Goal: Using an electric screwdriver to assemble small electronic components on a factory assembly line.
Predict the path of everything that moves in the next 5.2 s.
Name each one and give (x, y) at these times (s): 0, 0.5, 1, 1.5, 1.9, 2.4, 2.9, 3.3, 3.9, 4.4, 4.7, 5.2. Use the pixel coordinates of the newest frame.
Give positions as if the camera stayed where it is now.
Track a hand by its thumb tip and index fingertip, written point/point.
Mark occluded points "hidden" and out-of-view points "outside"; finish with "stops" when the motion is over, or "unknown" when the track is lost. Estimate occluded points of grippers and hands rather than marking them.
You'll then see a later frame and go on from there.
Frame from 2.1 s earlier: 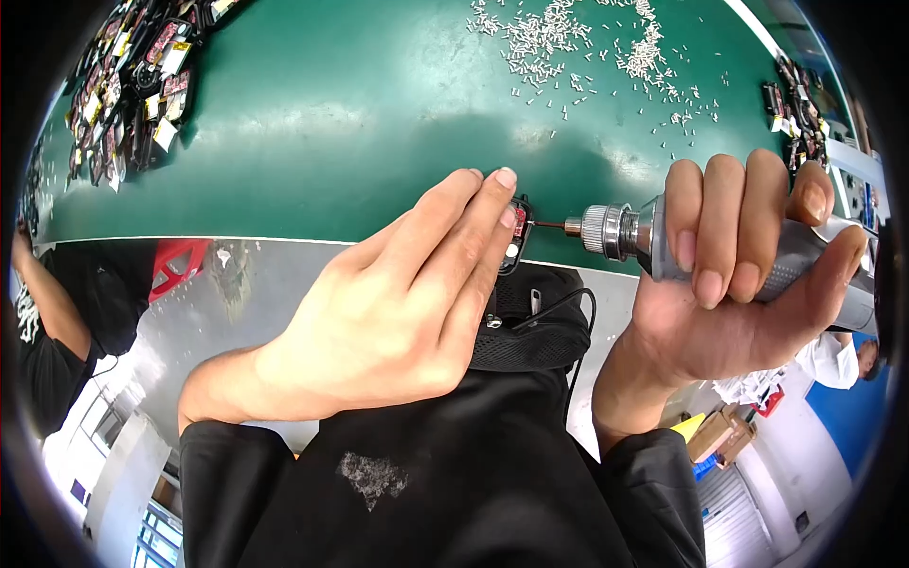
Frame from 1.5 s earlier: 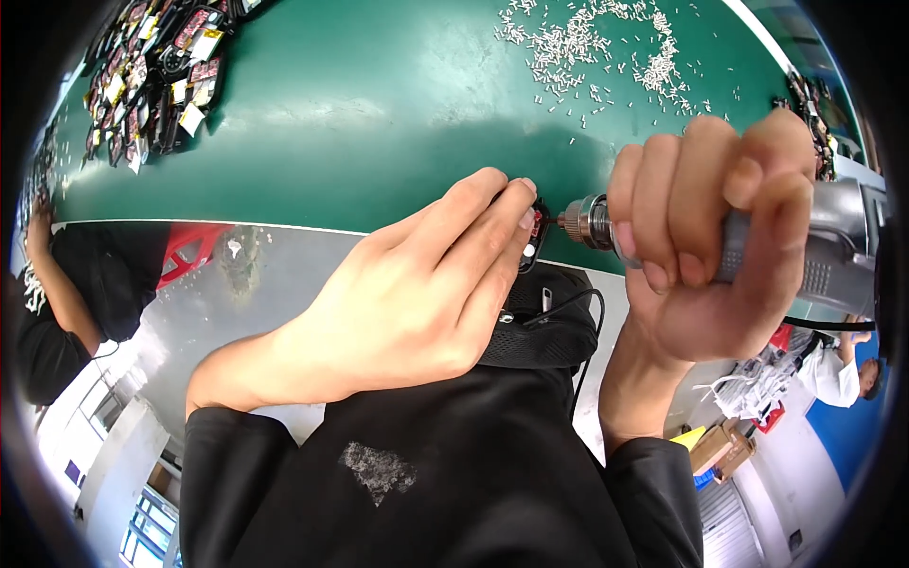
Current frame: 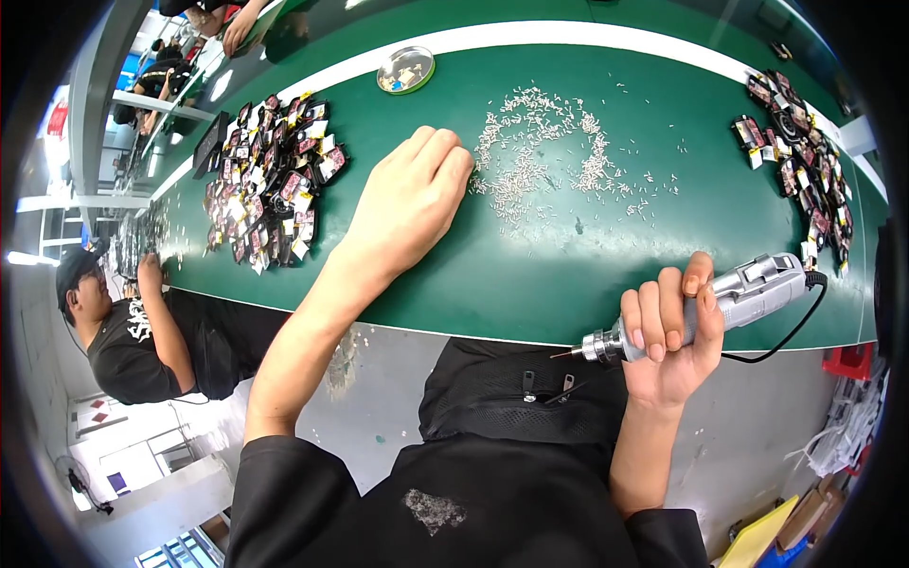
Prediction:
silver electric screwdriver: (703, 310) (721, 338) (712, 340) (708, 333) (730, 311) (695, 316) (702, 309) (616, 359) (599, 366) (669, 340) (633, 296) (576, 286)
small black and red electronic component: hidden hidden hidden hidden outside outside (488, 177) (475, 293) (527, 312) stops
left hand: (462, 169)/(460, 165) (541, 314)/(544, 315) (552, 321)/(554, 345) (568, 329)/(567, 331) (497, 86)/(485, 102) outside (458, 207)/(490, 163) (462, 309)/(485, 275) (509, 345)/(521, 309) stops
right hand: (711, 285)/(695, 291) (806, 306)/(788, 301) (796, 305)/(774, 298) (785, 299)/(762, 294) (750, 277)/(735, 280) (676, 297)/(674, 297) (698, 288)/(689, 290) (615, 344)/(606, 342) (567, 354)/(558, 351) (770, 332)/(721, 318) (715, 245)/(652, 256) (611, 246)/(572, 265)

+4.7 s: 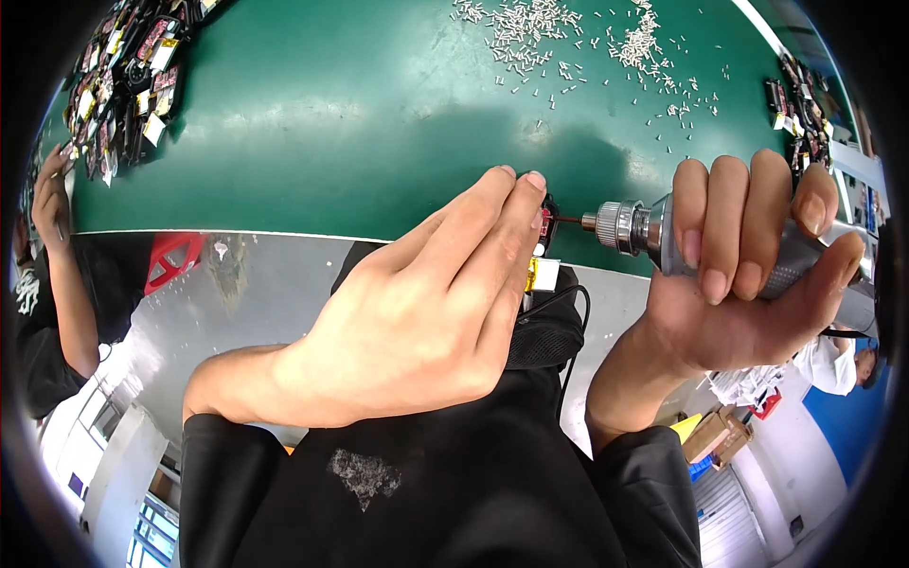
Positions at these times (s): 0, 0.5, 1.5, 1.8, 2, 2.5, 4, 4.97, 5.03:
silver electric screwdriver: (753, 253) (766, 243) (740, 263) (738, 269) (739, 272) (779, 317) (777, 293) (767, 287) (766, 285)
left hand: (473, 273)/(515, 214) (473, 265)/(517, 208) outside outside outside (585, 232)/(570, 236) (701, 144)/(715, 136) unknown
right hand: (866, 256)/(822, 230) (852, 227)/(766, 203) (758, 242)/(746, 237) (755, 247)/(745, 243) (754, 252)/(745, 248) (841, 320)/(833, 304) (791, 270)/(789, 270) (781, 278)/(776, 272) (785, 276)/(780, 271)

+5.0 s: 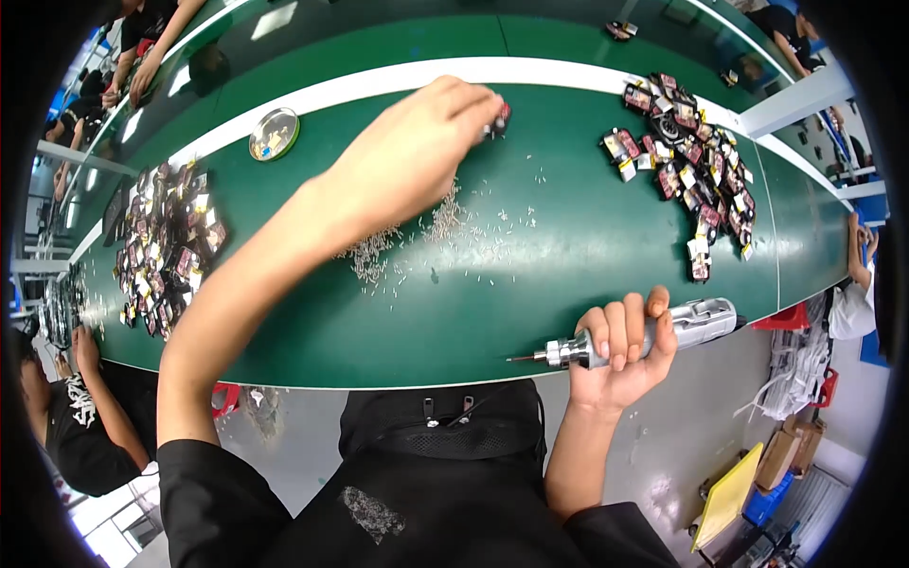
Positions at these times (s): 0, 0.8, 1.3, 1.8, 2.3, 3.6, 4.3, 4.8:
silver electric screwdriver: (646, 335) (543, 398) (582, 394) (581, 343) (542, 338) (590, 342) stops
small black and red electronic component: (498, 119) (473, 353) (468, 360) (462, 360) (456, 359) hidden hidden hidden
left hand: (463, 133)/(492, 101) (446, 361)/(463, 332) (441, 375)/(464, 345) (437, 374)/(460, 345) (439, 373)/(462, 342) (326, 232)/(326, 227) (322, 215)/(324, 205) (331, 206)/(335, 196)
right hand: (668, 315)/(657, 315) (494, 393)/(491, 386) (612, 383)/(586, 369) (655, 303)/(597, 307) (578, 316)/(544, 315) (605, 323)/(584, 314) stops

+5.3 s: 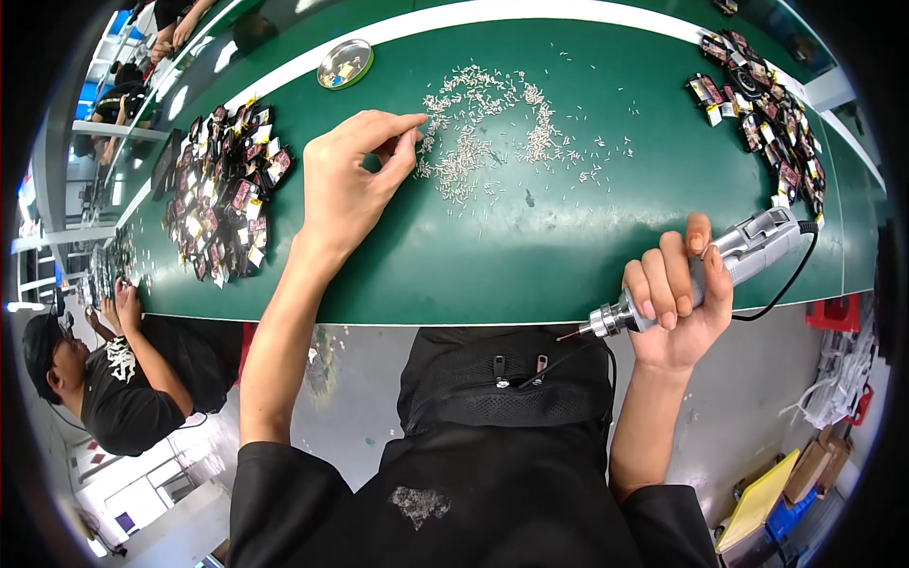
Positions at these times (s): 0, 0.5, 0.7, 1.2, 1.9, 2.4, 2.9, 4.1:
silver electric screwdriver: (696, 277) (694, 285) (692, 282) (687, 284) (699, 299) (695, 327) (694, 331) (733, 300)
left hand: (407, 135)/(419, 119) (465, 216)/(465, 213) (445, 181)/(436, 187) (439, 187)/(438, 181) (481, 251)/(487, 256) (524, 312)/(537, 324) (536, 312)/(541, 328) (490, 247)/(502, 236)
right hand: (716, 249)/(701, 246) (729, 248)/(711, 243) (724, 246)/(708, 242) (716, 248)/(699, 243) (755, 261)/(742, 253) (785, 291)/(772, 283) (785, 304)/(772, 292) (789, 262)/(776, 258)

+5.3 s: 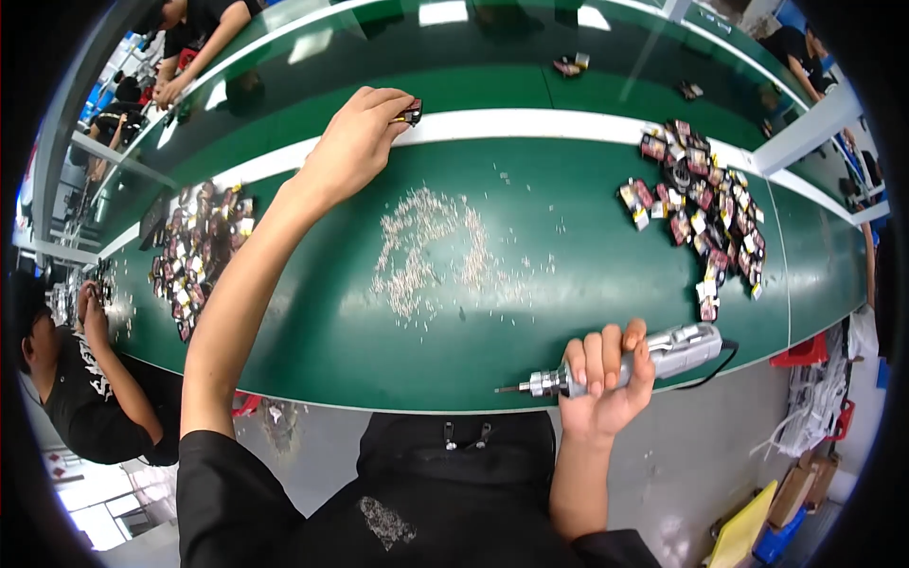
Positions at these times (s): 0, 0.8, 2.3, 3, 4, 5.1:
silver electric screwdriver: (628, 364) (562, 426) (568, 369) (613, 380) (602, 370) (597, 417)
small black and red electronic component: (411, 112) (500, 377) (510, 383) (221, 255) hidden hidden
left hand: (399, 132)/(412, 104) (470, 385)/(493, 362) (481, 401)/(489, 379) (231, 279)/(217, 248) (371, 228)/(370, 227) (461, 413)/(468, 421)
right hand: (648, 343)/(634, 346) (528, 414)/(525, 412) (603, 342)/(573, 362) (624, 371)/(609, 363) (607, 356)/(591, 364) (676, 390)/(649, 394)

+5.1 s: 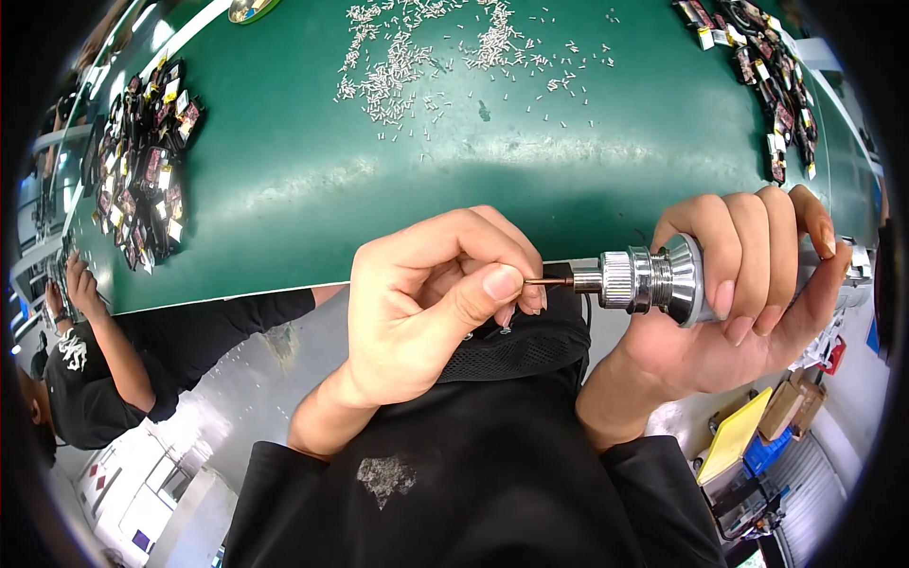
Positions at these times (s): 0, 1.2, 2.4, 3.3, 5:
silver electric screwdriver: (739, 280) (695, 207) (687, 292) (740, 293) (698, 207)
small black and red electronic component: hidden hidden (574, 195) (554, 215) hidden
left hand: (514, 271)/(518, 285) outside (503, 221)/(551, 175) (500, 252)/(541, 206) (233, 100)/(228, 65)
right hand: (848, 253)/(826, 250) (710, 168)/(693, 174) (703, 266)/(674, 274) (808, 299)/(770, 278) (719, 177)/(694, 159)

